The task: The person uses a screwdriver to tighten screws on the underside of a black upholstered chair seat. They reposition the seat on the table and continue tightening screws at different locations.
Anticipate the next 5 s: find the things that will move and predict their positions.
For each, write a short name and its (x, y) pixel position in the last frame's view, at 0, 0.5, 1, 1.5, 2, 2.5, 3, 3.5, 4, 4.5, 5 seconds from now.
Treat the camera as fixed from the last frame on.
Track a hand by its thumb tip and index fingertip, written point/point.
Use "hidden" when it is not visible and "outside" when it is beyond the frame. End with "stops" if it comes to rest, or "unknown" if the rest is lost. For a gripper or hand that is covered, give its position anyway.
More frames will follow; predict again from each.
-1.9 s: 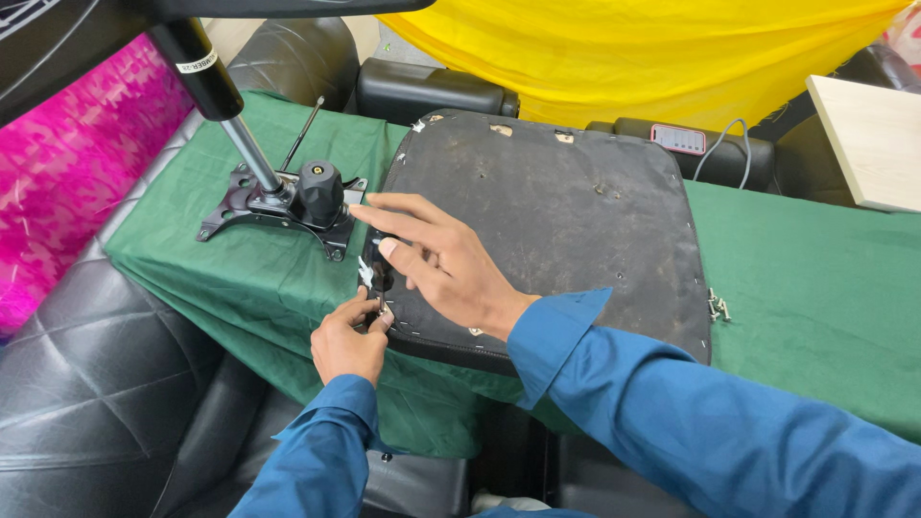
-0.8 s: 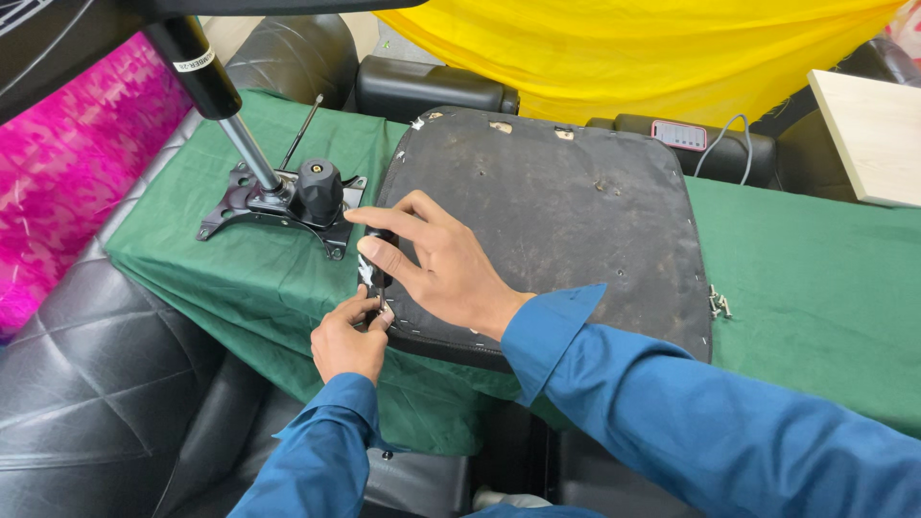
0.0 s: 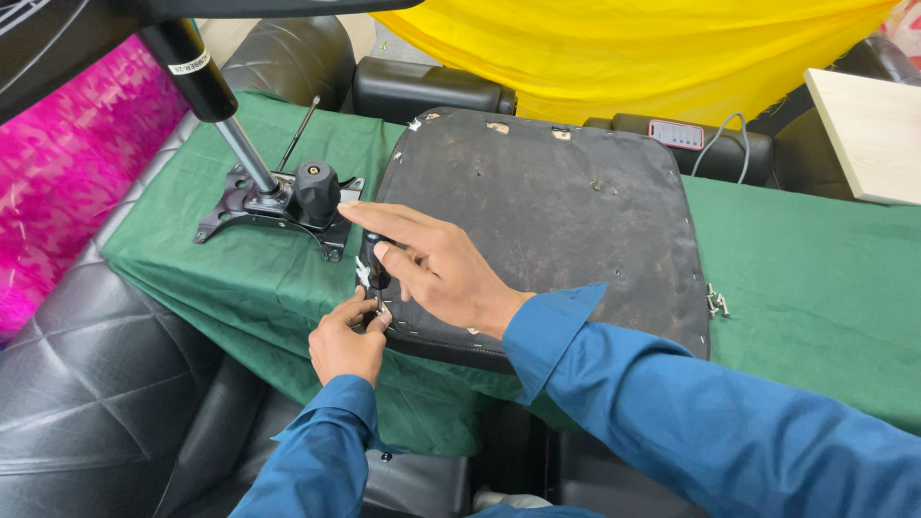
right hand: (387, 253)/(347, 213) (375, 248)/(347, 215) (361, 255)/(347, 227) (365, 252)/(346, 231) (377, 248)/(352, 222) (383, 245)/(353, 200) (386, 241)/(350, 205) (374, 242)/(346, 210) (356, 264)/(342, 231) (360, 257)/(341, 234) (377, 254)/(347, 233)

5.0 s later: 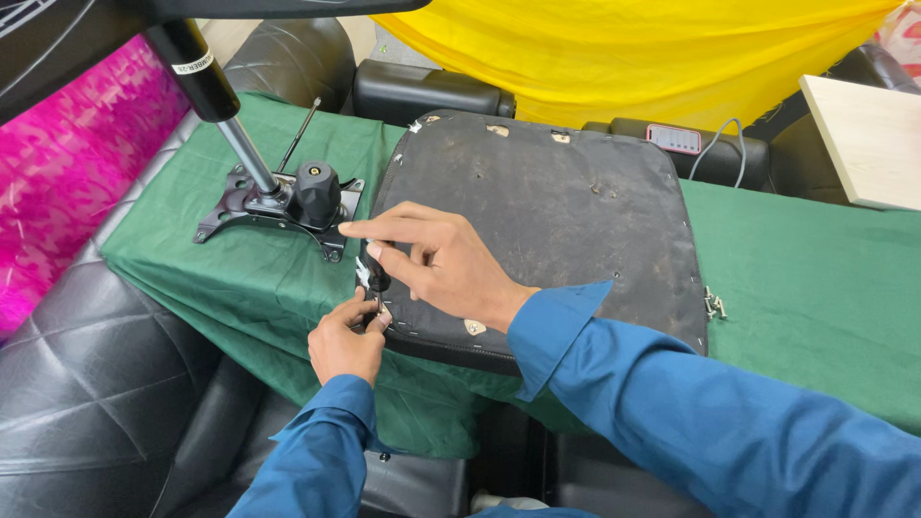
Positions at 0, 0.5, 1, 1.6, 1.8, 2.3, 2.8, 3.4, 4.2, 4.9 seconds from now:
right hand: (380, 255)/(349, 234) (386, 254)/(354, 213) (393, 246)/(357, 211) (383, 250)/(359, 218) (388, 251)/(358, 212) (388, 252)/(357, 220) (387, 252)/(351, 222) (385, 252)/(352, 216) (371, 264)/(345, 231) (392, 258)/(364, 219)

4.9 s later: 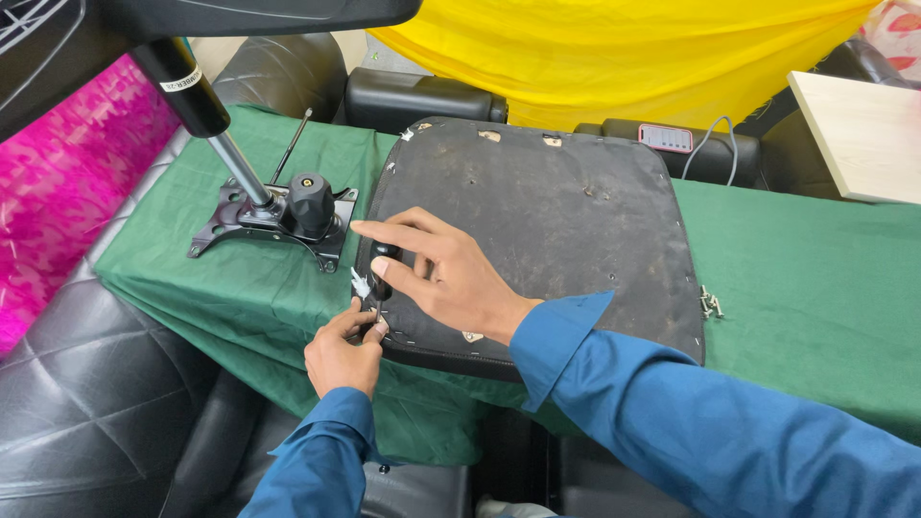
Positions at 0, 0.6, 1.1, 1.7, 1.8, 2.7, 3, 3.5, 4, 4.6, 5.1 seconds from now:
black-handled screwdriver: (380, 283) (385, 284) (378, 291) (364, 294) (365, 296) (652, 230) (719, 196) (785, 241) (770, 225) (768, 235) (768, 235)
small metal screw: (378, 324) (381, 323) (380, 322) (377, 324) (377, 325) hidden hidden hidden hidden hidden (441, 304)
left hand: (383, 326)/(373, 313) (383, 326)/(374, 313) (383, 326)/(374, 314) (383, 326)/(375, 314) (384, 327)/(374, 315) (423, 295)/(424, 256) (493, 284)/(474, 229) (492, 305)/(468, 216) (437, 245)/(383, 206) (415, 212)/(360, 216) (402, 196)/(399, 217)
right hand: (385, 268)/(355, 229) (388, 261)/(354, 219) (363, 274)/(338, 243) (359, 281)/(338, 250) (358, 281)/(340, 249) (658, 257)/(647, 270) (685, 256)/(670, 262) (755, 294)/(779, 290) (713, 266)/(728, 263) (657, 253)/(695, 264) (684, 232)/(699, 251)

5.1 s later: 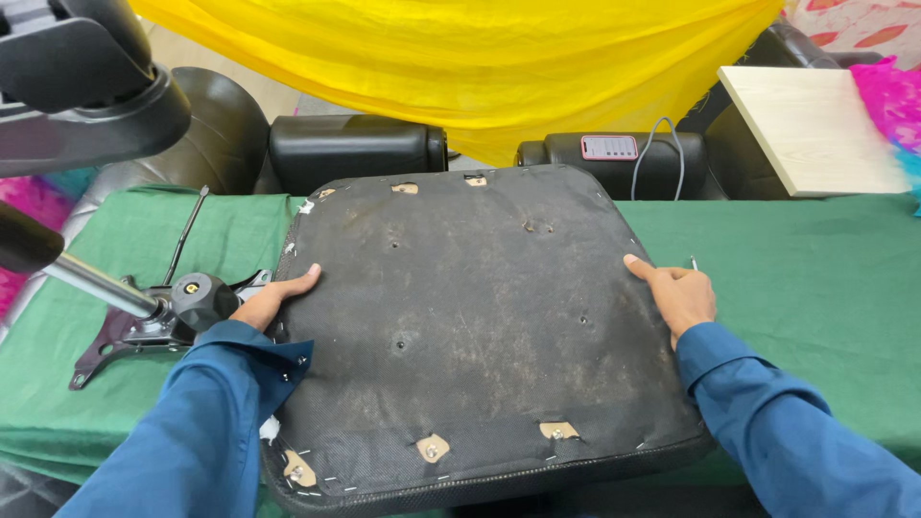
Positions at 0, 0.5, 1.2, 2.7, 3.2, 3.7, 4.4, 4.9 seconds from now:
black upholstered chair seat: (478, 317) (486, 312) (509, 281) (476, 262) (501, 304) (504, 276) stops
left hand: (314, 270)/(322, 285) (309, 287)/(306, 304) (315, 295)/(311, 304) (327, 305)/(327, 316) (281, 288)/(297, 305) (313, 301)/(330, 303) (331, 314)/(335, 322) (354, 321)/(351, 332)
right hand: (631, 262)/(652, 275) (696, 258)/(646, 291) (805, 265)/(721, 234) (605, 280)/(588, 274) (663, 286)/(639, 278) (707, 241)/(652, 257) (712, 267)/(661, 275) (698, 278)/(659, 266)

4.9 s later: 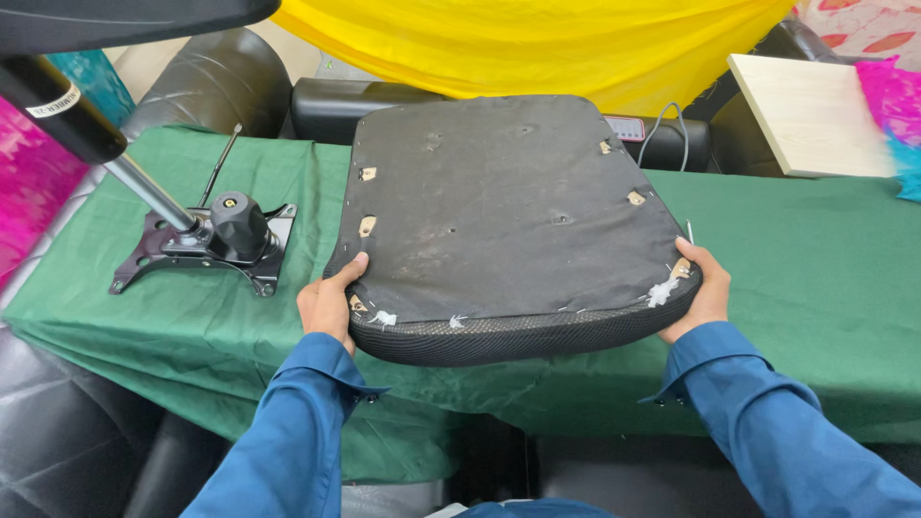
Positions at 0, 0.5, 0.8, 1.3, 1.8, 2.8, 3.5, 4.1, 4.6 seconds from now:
black upholstered chair seat: (504, 219) (514, 203) (515, 202) (522, 232) (515, 192) (487, 230) (468, 237) (460, 249) (463, 246)
left hand: (361, 258)/(357, 271) (379, 246)/(377, 248) (383, 251)/(379, 254) (363, 217)/(398, 245) (425, 227)/(429, 232) (329, 229)/(273, 267) (320, 241)/(270, 278) (323, 259)/(271, 278) (446, 285)/(421, 232)
right hand: (683, 240)/(649, 231) (687, 233)/(673, 223) (682, 227)/(661, 218) (699, 274)/(676, 252) (665, 213)/(637, 211) (657, 247)/(638, 246) (613, 251)/(609, 242) (605, 262)/(610, 254) (683, 298)/(686, 285)

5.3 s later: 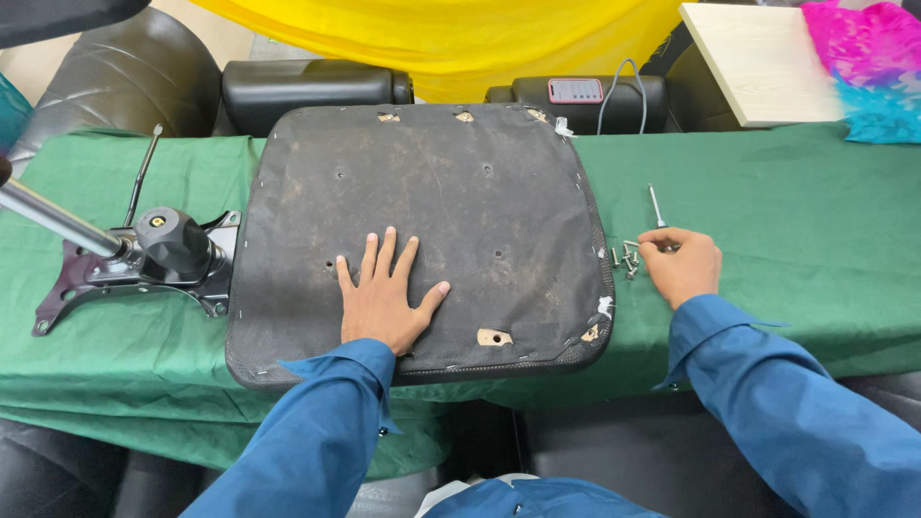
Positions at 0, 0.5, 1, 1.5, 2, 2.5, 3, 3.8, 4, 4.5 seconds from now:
black-handled screwdriver: (659, 219) (659, 219) (659, 219) (659, 219) (659, 219) (659, 219) (710, 233) (831, 226) (840, 271) (787, 307)
small metal screw: (633, 243) (600, 317) (595, 329) (595, 330) (600, 330) (600, 325) stops
left hand: (445, 288)/(411, 238) (449, 287)/(416, 239) (448, 289)/(415, 242) (554, 326)/(554, 301) (601, 345)/(593, 326) (598, 340)/(589, 327) stops
right hand: (647, 246)/(645, 240) (605, 313)/(596, 318) (599, 321)/(594, 325) (601, 321)/(596, 326) (602, 321)/(605, 323) (656, 279)/(699, 254) (688, 263)/(695, 260) (768, 183)/(801, 167) (743, 215)/(804, 182) (688, 247)/(739, 214)

